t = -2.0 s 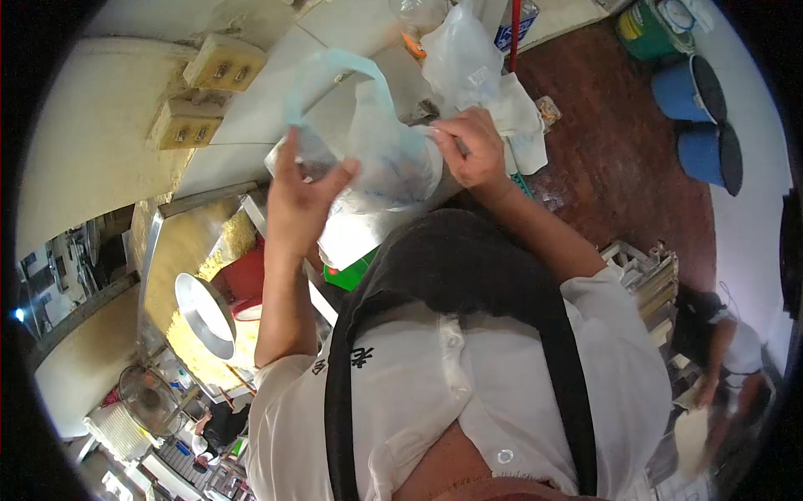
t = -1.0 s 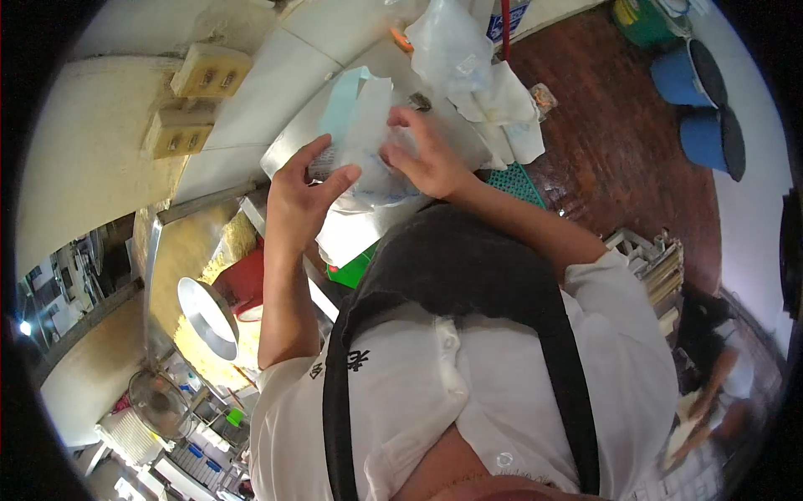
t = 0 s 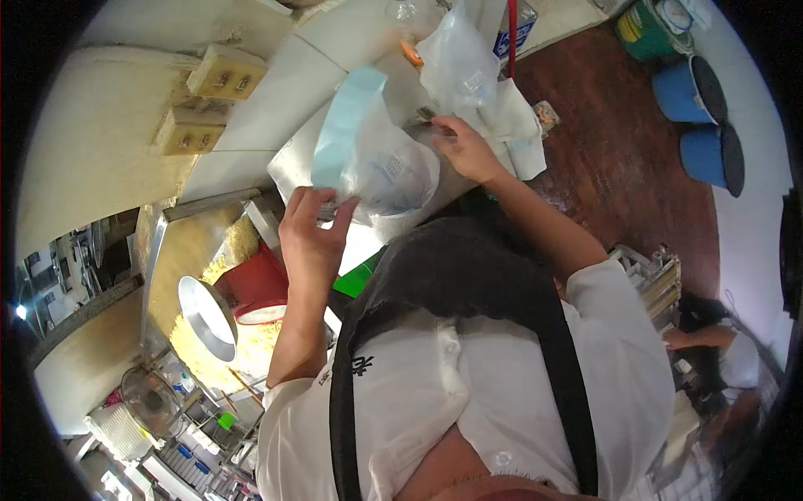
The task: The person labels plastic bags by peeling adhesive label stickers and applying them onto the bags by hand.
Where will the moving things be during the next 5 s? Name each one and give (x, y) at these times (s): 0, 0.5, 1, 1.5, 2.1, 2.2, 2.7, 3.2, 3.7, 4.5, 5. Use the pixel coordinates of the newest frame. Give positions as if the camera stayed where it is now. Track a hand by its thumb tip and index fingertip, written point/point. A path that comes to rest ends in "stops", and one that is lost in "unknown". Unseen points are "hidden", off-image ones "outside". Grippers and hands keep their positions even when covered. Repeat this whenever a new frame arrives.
light blue label backing strip: (339, 132) (178, 141) outside (371, 29) (344, 19) (364, 19) (440, 27) (434, 31) (423, 47) (391, 34) (329, 63)
translucent plastic bag: (389, 163) (303, 145) (354, 197) (441, 84) (426, 102) (426, 95) (444, 84) (464, 78) (458, 70) (458, 58) (458, 58)
white printed label sticker: (393, 167) (256, 163) (406, 257) (439, 197) (466, 147) (456, 129) hidden hidden hidden hidden hidden
left hand: (351, 203)/(332, 194) (166, 219)/(167, 218) (309, 109)/(318, 105) (372, 37)/(360, 41) (382, 72)/(358, 50) (391, 60)/(377, 47) (435, 66)/(431, 63) (430, 77)/(429, 60) (443, 87)/(450, 69) (345, 108)/(341, 94) (321, 134)/(320, 114)
right hand: (434, 139)/(435, 123) (398, 154)/(403, 159) (397, 86)/(377, 48) (489, 13)/(480, 19) (479, 42)/(456, 25) (481, 28)/(468, 4) (474, 61)/(475, 49) (498, 54)/(501, 37) (460, 87)/(470, 41) (367, 49)/(366, 67) (320, 118)/(323, 100)

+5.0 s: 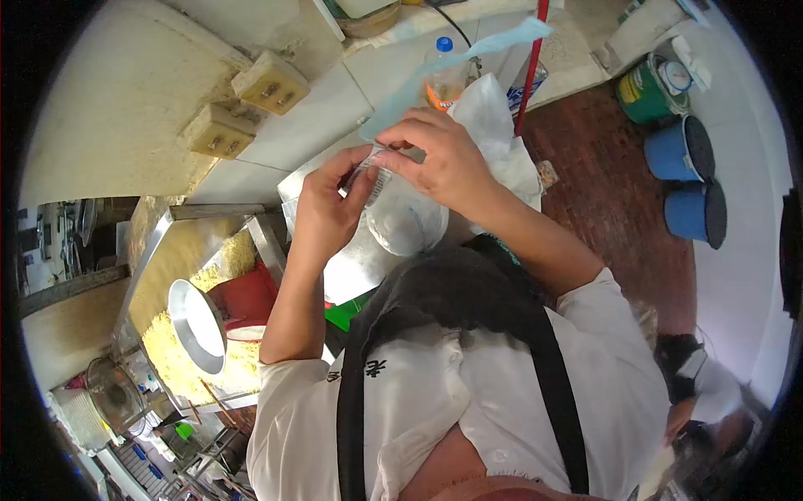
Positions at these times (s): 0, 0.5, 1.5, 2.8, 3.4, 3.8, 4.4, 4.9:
light blue label backing strip: (395, 106) (402, 140) (428, 150) (435, 171) (470, 174) (438, 146) (390, 96) (282, 61)
translucent plastic bag: (406, 215) (406, 215) (406, 215) (406, 215) (411, 209) (408, 203) (363, 191) (411, 201)
white printed label sticker: (376, 153) (382, 170) hidden hidden hidden hidden (345, 184) (464, 161)
left hand: (373, 170)/(373, 151) (376, 187)/(375, 169) (410, 229)/(379, 189) (402, 225)/(392, 211) (412, 182)/(397, 181) (401, 152)/(388, 151) (325, 143)/(324, 141) (282, 124)/(297, 106)
right hand: (380, 157)/(386, 141) (397, 164)/(400, 155) (451, 204)/(456, 198) (437, 189)/(437, 183) (449, 201)/(448, 195) (451, 198)/(450, 194) (452, 188)/(444, 189) (490, 143)/(472, 125)

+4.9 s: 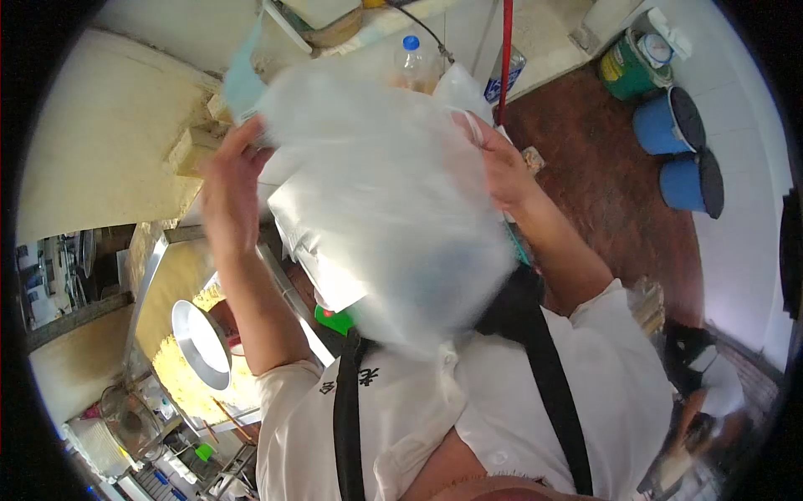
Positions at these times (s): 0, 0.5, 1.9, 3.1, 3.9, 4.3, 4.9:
light blue label backing strip: (243, 81) (387, 142) hidden (434, 73) (403, 91) (389, 106) (373, 102)
translucent plastic bag: (389, 200) (510, 97) (448, 137) (457, 111) stops
white printed label sticker: (435, 154) (553, 130) (471, 154) hidden hidden hidden hidden
left hand: (249, 140)/(265, 121) (413, 95)/(416, 89) (432, 141)/(428, 137) (434, 110)/(426, 104) (388, 127)/(388, 102) (374, 154)/(364, 125) (330, 177)/(325, 165)
right hand: (456, 133)/(438, 118) (470, 83)/(462, 73) (487, 122)/(478, 121) (480, 83)/(486, 62) (485, 125)/(494, 92) (379, 129)/(379, 131) (336, 167)/(344, 151)

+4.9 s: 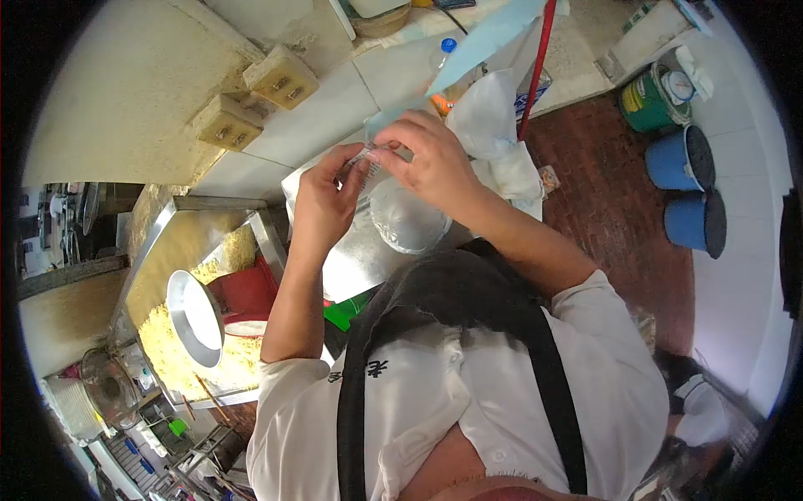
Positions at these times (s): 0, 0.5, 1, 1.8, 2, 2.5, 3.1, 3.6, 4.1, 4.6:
light blue label backing strip: (420, 98) (431, 107) (442, 112) (338, 89) (400, 131) (404, 115) (437, 171) (337, 198) (249, 56) (283, 36)
translucent plastic bag: (409, 213) (409, 213) (409, 213) (409, 213) (409, 213) (409, 213) (412, 222) (367, 141) (443, 194) (379, 80)
white printed label sticker: (369, 150) (370, 165) (381, 170) (458, 177) (446, 204) hidden hidden hidden hidden hidden
left hand: (364, 164)/(360, 152) (361, 171)/(357, 160) (381, 176)/(380, 165) (374, 202)/(350, 156) (417, 199)/(388, 163) (415, 189)/(395, 158) (393, 221)/(391, 203) (225, 162)/(223, 130) (243, 131)/(248, 119) (285, 105)/(287, 98)
right hand: (375, 155)/(385, 140) (384, 154)/(388, 149) (388, 168)/(392, 158) (471, 180)/(473, 177) (454, 208)/(456, 205) (427, 183)/(420, 175) (444, 194)/(439, 187) (435, 201)/(437, 177) (553, 203)/(505, 148) (385, 225)/(386, 147)

